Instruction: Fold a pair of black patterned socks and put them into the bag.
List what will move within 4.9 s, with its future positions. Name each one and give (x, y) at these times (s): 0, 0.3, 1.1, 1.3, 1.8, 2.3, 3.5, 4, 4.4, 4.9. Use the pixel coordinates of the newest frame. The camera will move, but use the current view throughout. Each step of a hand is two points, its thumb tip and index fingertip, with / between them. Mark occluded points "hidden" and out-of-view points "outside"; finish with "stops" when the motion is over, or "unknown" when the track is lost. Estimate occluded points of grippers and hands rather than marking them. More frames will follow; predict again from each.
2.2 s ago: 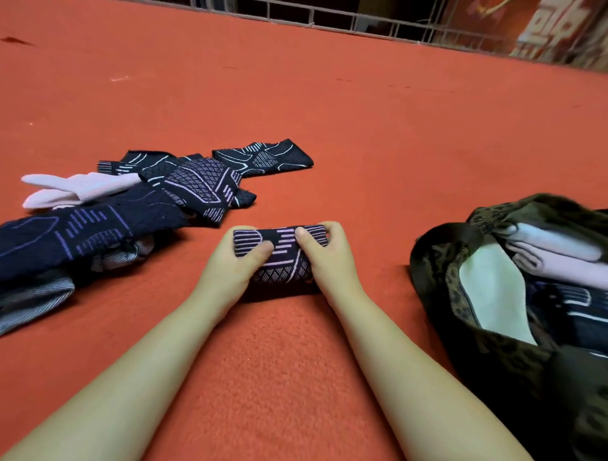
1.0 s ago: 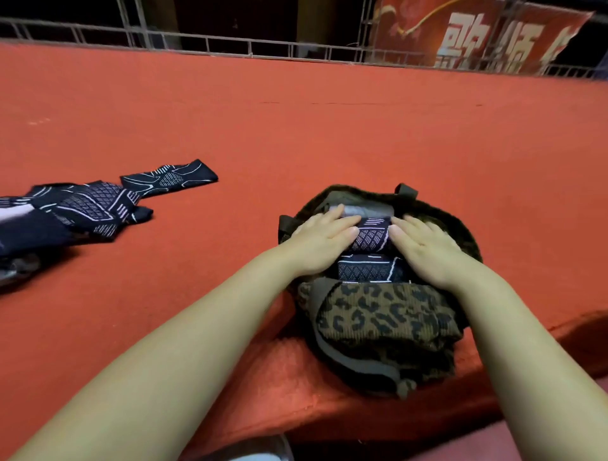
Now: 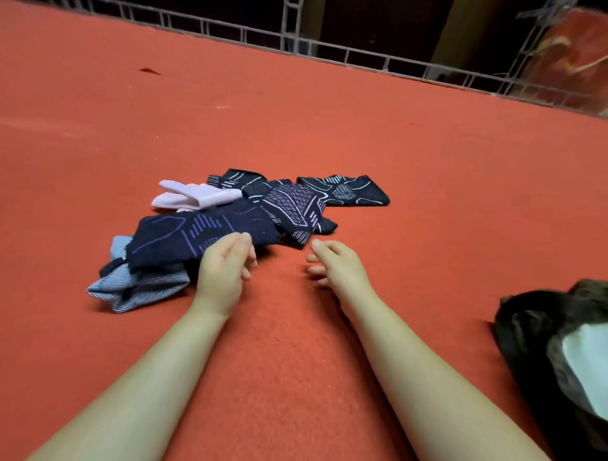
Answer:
navy sock with purple lines: (199, 236) (200, 238) (329, 202) (389, 181) (384, 207) (404, 305) (387, 313) (377, 313) (376, 316) (416, 291)
left hand: (248, 237)/(252, 259) (250, 243)/(249, 268) (335, 158)/(315, 164) (364, 149)/(360, 126) (368, 189)/(366, 185) (394, 283)/(385, 288) (366, 303)/(377, 303) (360, 291)/(349, 275) (362, 299)/(336, 294) (391, 265)/(380, 236)
right hand: (310, 243)/(307, 251) (252, 223)/(261, 238) (393, 151)/(387, 151) (434, 105)/(439, 114) (434, 165)/(422, 163) (423, 266)/(413, 276) (403, 331)/(398, 318) (398, 290)/(409, 300) (389, 297)/(415, 310) (435, 268)/(461, 261)

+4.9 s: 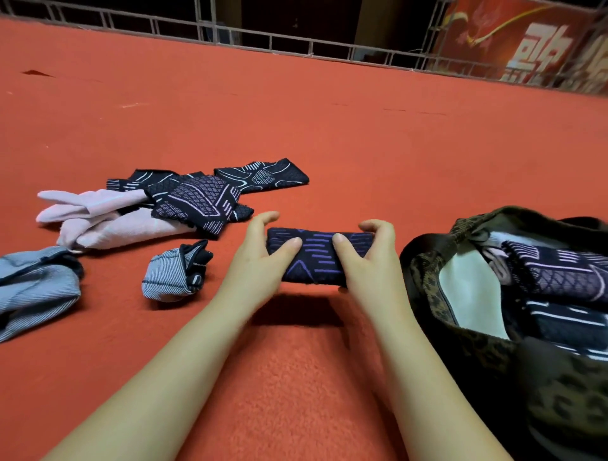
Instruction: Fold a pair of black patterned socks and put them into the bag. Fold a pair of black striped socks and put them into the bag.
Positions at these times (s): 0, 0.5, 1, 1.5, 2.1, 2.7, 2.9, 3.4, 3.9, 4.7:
navy sock with purple lines: (317, 257) outside outside outside hidden hidden hidden hidden hidden hidden
black white-striped sock with gray lining: (175, 274) (175, 274) (175, 274) (175, 274) (172, 273) (173, 275) (183, 279) (188, 265) (204, 276) (195, 288)
left hand: (297, 237)/(284, 211) (588, 276)/(563, 234) (588, 310)/(564, 308) (334, 278)/(331, 283) (183, 258)/(174, 245) (187, 268)/(174, 261) (191, 271)/(182, 269) (165, 254)/(175, 246) (204, 276)/(196, 279) (165, 252)/(155, 254)
right hand: (336, 232)/(359, 222) outside outside (417, 249)/(422, 237) (208, 262)/(207, 263) (211, 249)/(215, 259) (209, 258)/(214, 261) (235, 254)/(232, 252) (212, 242)/(216, 254) (254, 236)/(247, 250)

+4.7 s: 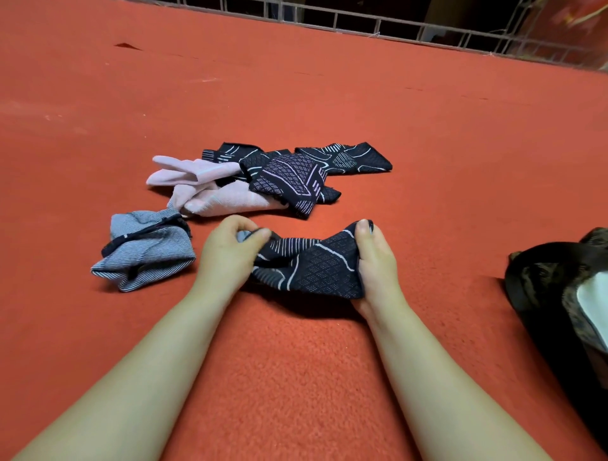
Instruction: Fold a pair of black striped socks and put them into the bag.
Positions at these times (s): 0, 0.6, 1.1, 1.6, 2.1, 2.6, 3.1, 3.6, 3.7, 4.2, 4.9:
black white-striped sock with gray lining: (306, 266) (296, 271) (315, 257) (299, 253) (330, 256) (321, 282) (313, 273) (340, 173) (324, 260) (324, 274) (326, 278)
left hand: (267, 227)/(258, 227) (258, 212)/(264, 220) (289, 235)/(277, 220) (245, 201)/(263, 197) (258, 197)/(284, 211) (298, 245)/(301, 250) (297, 231)/(311, 234) (315, 195)/(319, 137) (313, 270)/(313, 204) (305, 298)/(308, 275) (307, 280)/(304, 280)
right hand: (357, 220)/(350, 234) (342, 226)/(352, 203) (335, 219)/(330, 242) (329, 220)/(320, 246) (345, 217)/(348, 224) (367, 213)/(368, 227) (348, 220)/(347, 211) (358, 199)/(364, 181) (351, 256)/(353, 250) (350, 305)/(347, 272) (352, 285)/(353, 286)

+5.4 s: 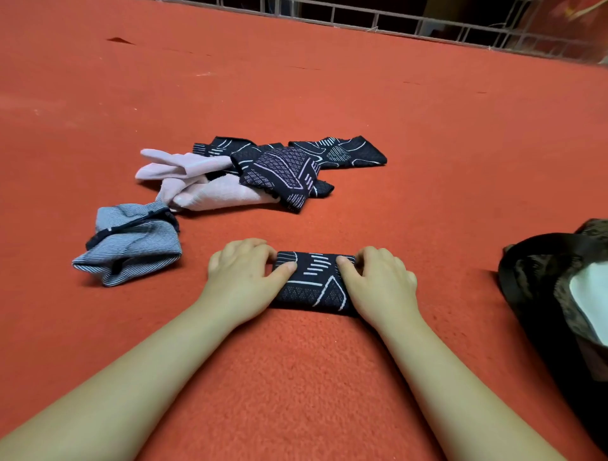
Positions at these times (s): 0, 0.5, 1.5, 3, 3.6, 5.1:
black white-striped sock with gray lining: (313, 282) (364, 283) outside hidden hidden hidden
black white-striped sock with gray lining: (130, 242) (130, 242) hidden (260, 264) (318, 286) (319, 255)
left hand: (294, 261)/(279, 256) (369, 269)/(356, 257) outside (255, 282)/(252, 250) (316, 294)/(315, 272) (295, 237)/(284, 234)
right hand: (340, 254)/(355, 262) (386, 254)/(400, 246) outside (301, 217)/(292, 222) (321, 237)/(330, 236) (338, 222)/(333, 237)

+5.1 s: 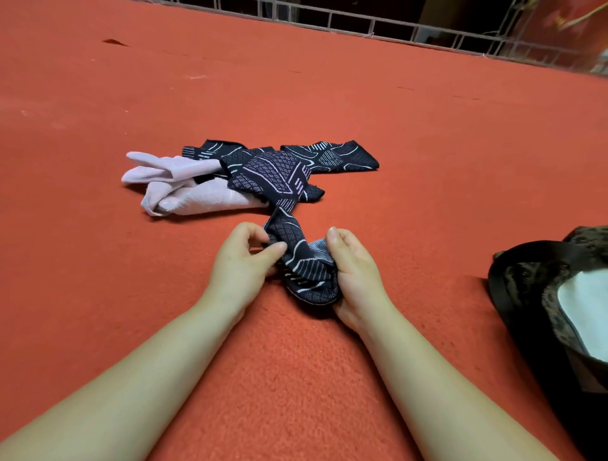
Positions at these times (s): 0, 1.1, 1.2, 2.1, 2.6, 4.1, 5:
black white-striped sock with gray lining: (304, 261) (298, 284) (298, 285) (294, 265) (292, 288) (294, 285) (306, 247)
left hand: (281, 243)/(270, 240) (321, 322)/(319, 257) (314, 305)/(318, 263) (267, 231)/(246, 255) (285, 253)/(267, 261) (265, 232)/(241, 228) (212, 209)/(223, 223)
right hand: (324, 228)/(319, 243) (336, 231)/(307, 247) (331, 234)/(305, 253) (360, 209)/(319, 232) (307, 270)/(314, 276) (331, 246)/(340, 279) (380, 225)/(380, 224)

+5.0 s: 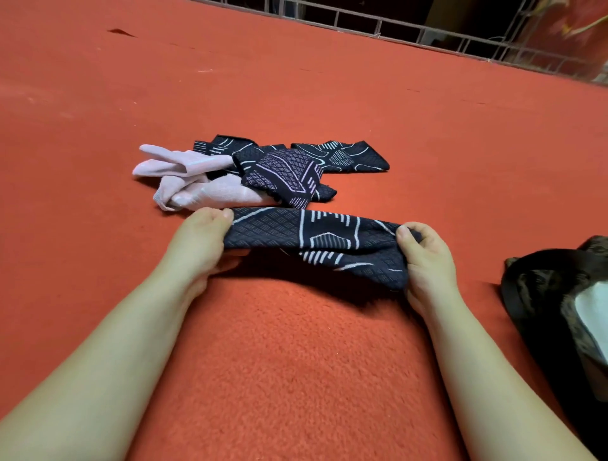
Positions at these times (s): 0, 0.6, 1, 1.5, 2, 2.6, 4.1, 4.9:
black white-striped sock with gray lining: (323, 247) (306, 261) (309, 228) (278, 271) (317, 255) (352, 92) (299, 299) (294, 299)
left hand: (229, 206)/(240, 220) (255, 266)/(269, 212) (226, 175)/(241, 172) (239, 214)/(242, 214) (301, 201)/(315, 190) outside (268, 322)/(285, 288) (283, 290)/(273, 270)
right hand: (397, 228)/(397, 226) (360, 258)/(384, 274) (424, 222)/(405, 200) (353, 243)/(352, 226) (337, 231)/(329, 233) (400, 40)/(398, 55) (330, 279)/(338, 264) (317, 260)/(332, 249)

